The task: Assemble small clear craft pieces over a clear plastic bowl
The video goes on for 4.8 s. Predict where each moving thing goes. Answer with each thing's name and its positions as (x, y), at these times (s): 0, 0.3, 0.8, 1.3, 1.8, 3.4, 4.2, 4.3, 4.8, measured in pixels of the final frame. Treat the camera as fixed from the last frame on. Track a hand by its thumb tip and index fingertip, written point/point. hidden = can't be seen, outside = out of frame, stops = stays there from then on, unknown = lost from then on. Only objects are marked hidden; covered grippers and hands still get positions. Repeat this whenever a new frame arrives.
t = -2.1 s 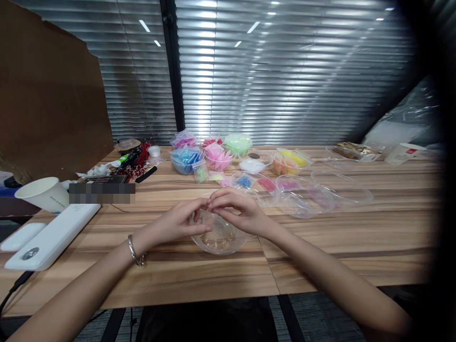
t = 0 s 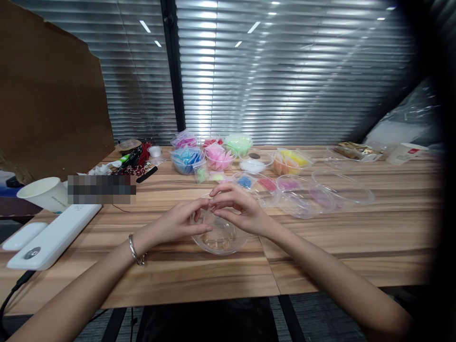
large clear plastic bowl: (219, 231) (219, 231) (219, 231) (219, 231) (219, 231) (228, 236) stops
left hand: (211, 227)/(215, 205) (211, 228)/(216, 203) (211, 227)/(216, 204) (211, 225)/(214, 198) (209, 224)/(212, 197) (214, 229)/(218, 202) stops
right hand: (219, 213)/(211, 205) (218, 216)/(210, 204) (229, 205)/(225, 191) (233, 201)/(231, 189) (225, 222)/(221, 234) (231, 257)/(222, 263) (239, 258)/(228, 261) (239, 260)/(227, 260) (231, 253)/(227, 254)

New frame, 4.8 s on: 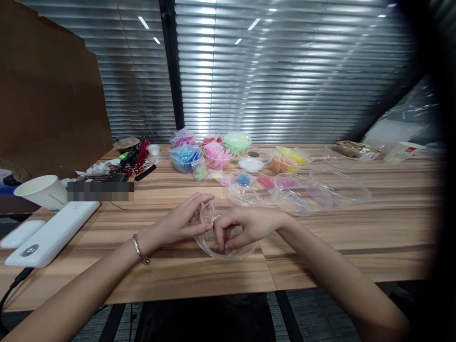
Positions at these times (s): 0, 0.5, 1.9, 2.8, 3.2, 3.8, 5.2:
left hand: (209, 226)/(214, 199) (207, 228)/(208, 195) (210, 230)/(213, 203) (210, 233)/(207, 213) (210, 233)/(215, 205) (209, 234)/(217, 208) (208, 220)/(212, 196)
right hand: (228, 250)/(224, 251) (219, 215)/(218, 212) (217, 206)/(217, 201) (212, 212)/(204, 204) (221, 207)/(215, 205) (219, 210)/(214, 202) (216, 214)/(204, 205)

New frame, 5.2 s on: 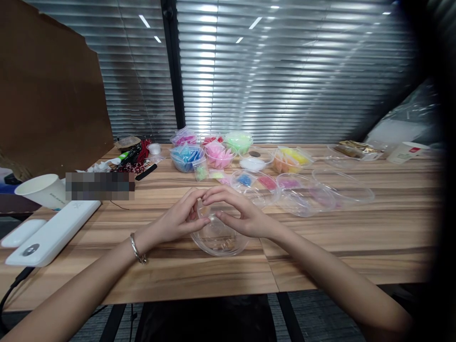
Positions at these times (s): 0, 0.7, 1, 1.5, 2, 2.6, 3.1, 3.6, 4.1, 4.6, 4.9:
small clear plastic cup: (203, 210) (200, 205) (203, 212) (205, 213) (207, 215) stops
left hand: (210, 220)/(214, 196) (205, 215)/(208, 190) (206, 220)/(213, 196) (208, 222)/(216, 201) (210, 224)/(220, 203) (211, 224)/(220, 205) (210, 224)/(220, 206) (210, 224)/(220, 206) (211, 229)/(215, 198) (211, 232)/(212, 201) (212, 233)/(215, 205)
right hand: (218, 215)/(205, 206) (222, 222)/(214, 235) (221, 242)/(202, 250) (233, 244)/(230, 255) (232, 235)/(234, 239) (233, 246)/(224, 257) (238, 246)/(237, 256) (238, 247)/(231, 256) (236, 255)/(230, 257) (222, 232)/(216, 235) (213, 214)/(209, 216)

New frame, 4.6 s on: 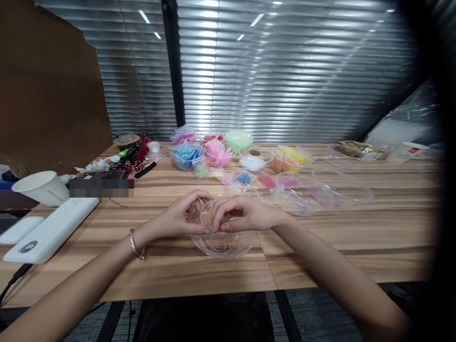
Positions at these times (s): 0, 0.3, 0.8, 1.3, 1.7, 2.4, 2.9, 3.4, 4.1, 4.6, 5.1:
right hand: (221, 230)/(215, 233) (212, 213)/(208, 214) (211, 211)/(206, 209) (211, 212)/(207, 211) (214, 209)/(208, 210) (224, 207)/(219, 213) (226, 218)/(224, 221) (228, 238)/(227, 247) (233, 248)/(229, 259) (232, 256)/(222, 259) (233, 262)/(225, 261)

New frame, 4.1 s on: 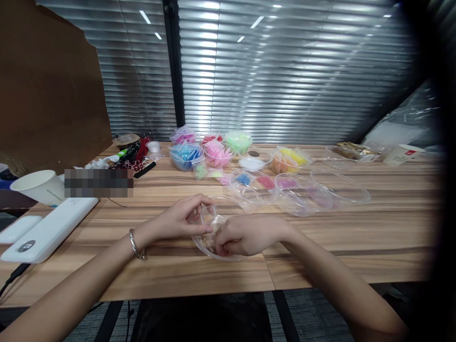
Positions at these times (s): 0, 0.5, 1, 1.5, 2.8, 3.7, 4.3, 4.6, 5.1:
right hand: (232, 248)/(228, 260) (231, 256)/(221, 259) (232, 262)/(224, 261) (234, 261)/(224, 260) (231, 255)/(223, 254) (215, 208)/(212, 197) (214, 210)/(209, 190) (214, 209)/(209, 192) (214, 211)/(208, 195)

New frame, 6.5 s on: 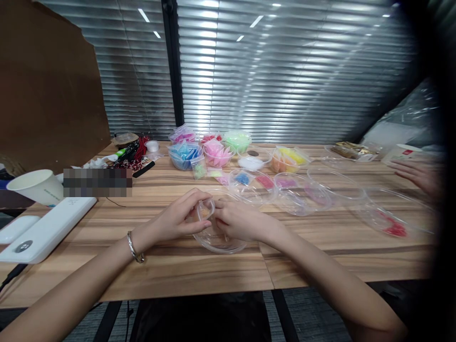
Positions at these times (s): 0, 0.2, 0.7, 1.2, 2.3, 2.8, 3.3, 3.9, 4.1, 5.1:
right hand: (216, 221)/(210, 221) (221, 219)/(218, 217) (228, 235)/(232, 240) (231, 242)/(223, 254) (232, 252)/(222, 252) (232, 254)/(224, 256) (222, 238)/(215, 237) (212, 207)/(209, 205) (212, 208)/(206, 206) (214, 205)/(207, 200)

